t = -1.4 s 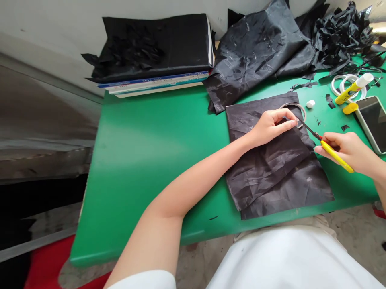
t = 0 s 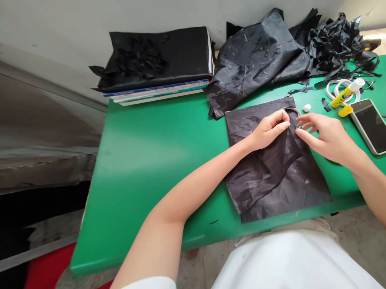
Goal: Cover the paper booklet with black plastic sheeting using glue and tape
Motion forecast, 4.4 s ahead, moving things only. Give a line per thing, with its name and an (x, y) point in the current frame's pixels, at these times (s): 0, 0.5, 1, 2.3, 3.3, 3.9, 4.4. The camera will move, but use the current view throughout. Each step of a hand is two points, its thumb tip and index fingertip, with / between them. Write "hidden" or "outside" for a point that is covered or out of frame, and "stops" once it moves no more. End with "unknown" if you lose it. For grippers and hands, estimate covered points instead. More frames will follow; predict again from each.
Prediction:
left hand: (294, 122)/(284, 127) (289, 115)/(281, 123) (290, 117)/(284, 125) (290, 126)/(282, 132) (294, 122)/(283, 133) stops
right hand: (297, 132)/(296, 127) (290, 119)/(295, 126) (287, 118)/(292, 128) (287, 127)/(290, 134) (288, 128)/(292, 133) (289, 123)/(294, 130) (289, 120)/(295, 131)

